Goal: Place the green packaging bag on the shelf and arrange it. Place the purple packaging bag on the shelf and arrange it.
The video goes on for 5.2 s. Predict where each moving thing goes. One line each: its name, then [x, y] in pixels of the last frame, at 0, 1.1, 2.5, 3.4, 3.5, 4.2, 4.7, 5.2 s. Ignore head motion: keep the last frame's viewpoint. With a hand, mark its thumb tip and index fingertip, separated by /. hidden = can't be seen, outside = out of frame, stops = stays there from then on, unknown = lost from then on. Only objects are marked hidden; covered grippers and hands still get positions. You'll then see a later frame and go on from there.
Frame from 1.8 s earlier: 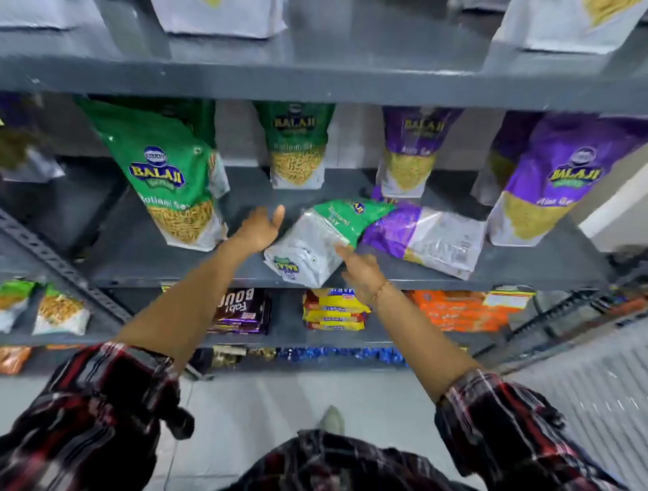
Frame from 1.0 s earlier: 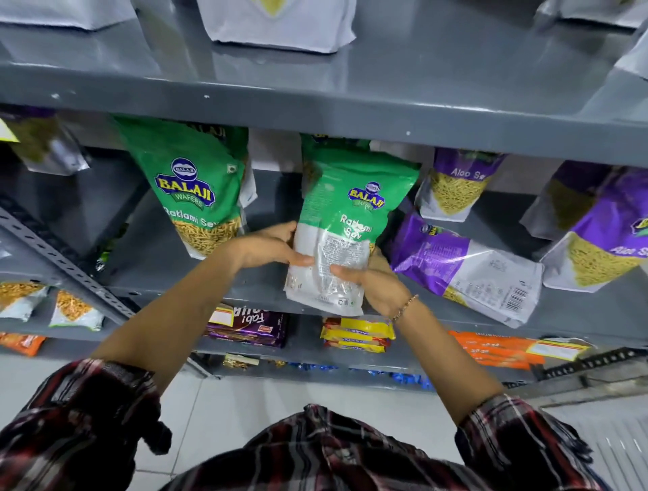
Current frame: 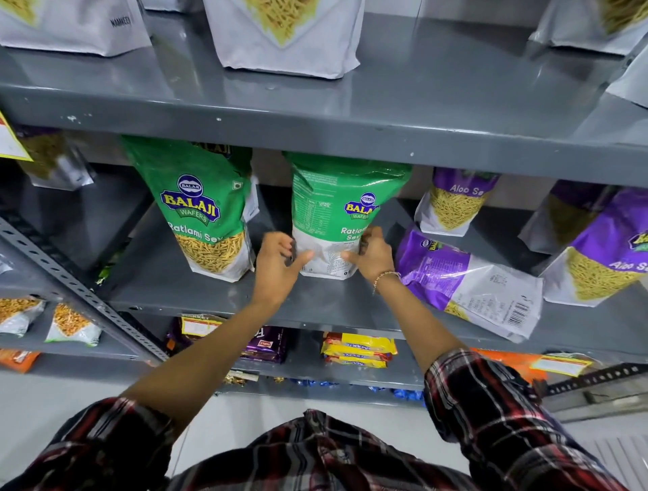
green Balaji Ratlami Sev bag: [337, 215] [327, 218] [307, 214] stops
purple Balaji Aloo Sev bag: [469, 283] [469, 283] [465, 283] [496, 231] [497, 232] [508, 238] [495, 233] [489, 230]
left hand: [314, 255]/[294, 244] [305, 247]/[309, 241] [466, 300]/[455, 312] [470, 243]/[458, 226] [470, 244]/[460, 226] [489, 287]/[482, 272] [441, 263]/[438, 251] [431, 252]/[435, 239]
right hand: [341, 257]/[361, 238] [347, 259]/[371, 222] [488, 255]/[492, 266] [491, 262]/[502, 247] [489, 263]/[500, 248] [474, 298]/[491, 290] [477, 297]/[487, 294] [477, 290]/[484, 264]

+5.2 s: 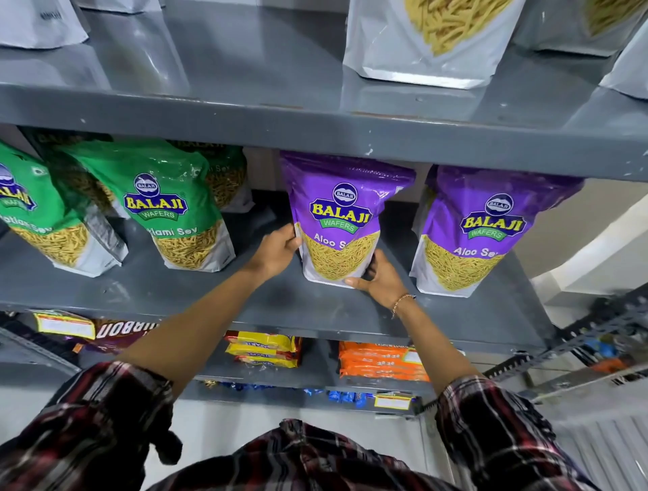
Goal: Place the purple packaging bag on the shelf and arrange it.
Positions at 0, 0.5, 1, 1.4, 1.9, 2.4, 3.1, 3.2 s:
purple Balaji Aloo Sev bag: [339, 218] [338, 226] [335, 259] stops
purple Balaji Aloo Sev bag: [483, 229] [483, 229] [483, 229] [483, 229] [483, 229] [486, 239] [499, 270] [500, 271]
left hand: [298, 243]/[305, 230] [319, 287]/[302, 253] [314, 319]/[297, 285] [307, 329]/[282, 300] [439, 289]/[411, 248] [433, 294]/[425, 270] [443, 323]/[435, 296] [443, 324]/[435, 296]
right hand: [342, 281]/[358, 255] [344, 289]/[356, 265] [346, 323]/[356, 297] [367, 334]/[380, 303] [481, 293]/[495, 273] [480, 305]/[487, 279] [493, 335]/[500, 305] [493, 336]/[500, 306]

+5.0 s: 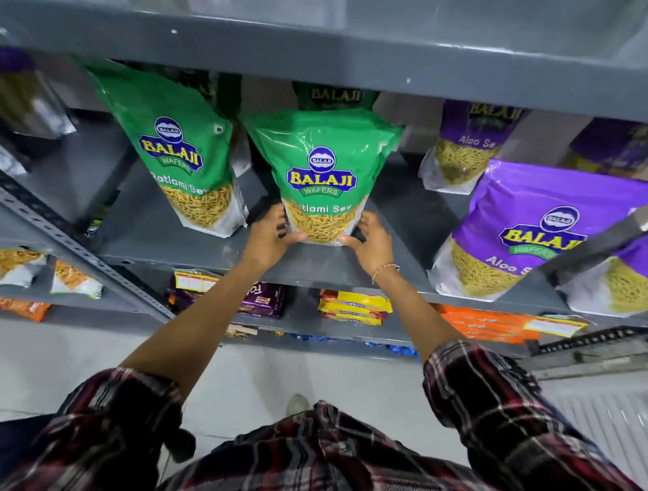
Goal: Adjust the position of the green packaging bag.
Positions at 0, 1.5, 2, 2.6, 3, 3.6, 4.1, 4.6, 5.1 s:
green Balaji Ratlami Sev bag: [322, 177] [281, 230] stops
green Balaji Ratlami Sev bag: [174, 154] [185, 151] [183, 167] [171, 182] [178, 178] [158, 185] [161, 184] [164, 182] [166, 190]
left hand: [304, 238]/[294, 209] [186, 214]/[162, 176] [175, 233]/[167, 211] [164, 255]/[154, 226] [176, 268]/[164, 229] [179, 264]/[166, 232] [178, 265]/[165, 229] [179, 265]/[165, 231] [196, 277]/[195, 281]
right hand: [338, 239]/[353, 220] [219, 233]/[250, 203] [213, 239]/[227, 222] [192, 261]/[221, 242] [179, 149]/[172, 99] [164, 126]/[162, 97] [95, 128]/[99, 104] [206, 139]/[193, 116] [233, 155]/[244, 116]

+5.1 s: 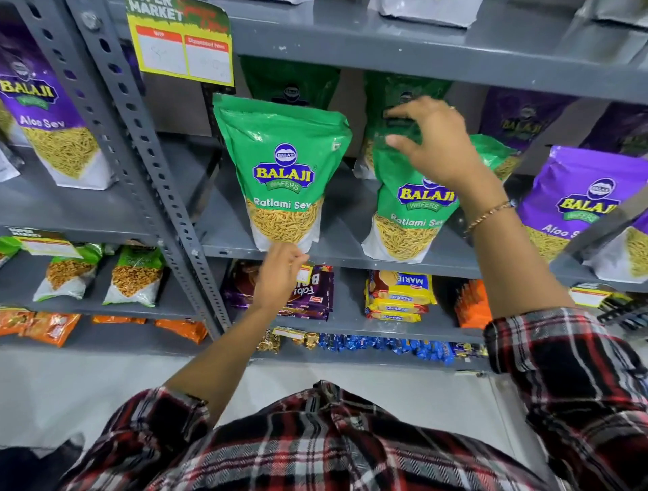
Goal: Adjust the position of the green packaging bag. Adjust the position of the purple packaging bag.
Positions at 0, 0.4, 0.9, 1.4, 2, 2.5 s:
purple Balaji Aloo Sev bag: [577, 202] [577, 202] [577, 202] [577, 202] [557, 207] [556, 207]
left hand: [307, 254]/[303, 259] [399, 260]/[368, 217] [398, 256]/[378, 226] [502, 273]/[487, 252] [528, 266]/[491, 242] [529, 266]/[493, 240]
right hand: [387, 138]/[390, 113] [447, 152]/[448, 137] [450, 137]/[450, 129] [620, 148]/[610, 137] [640, 165]/[629, 161] [633, 158]/[624, 152]

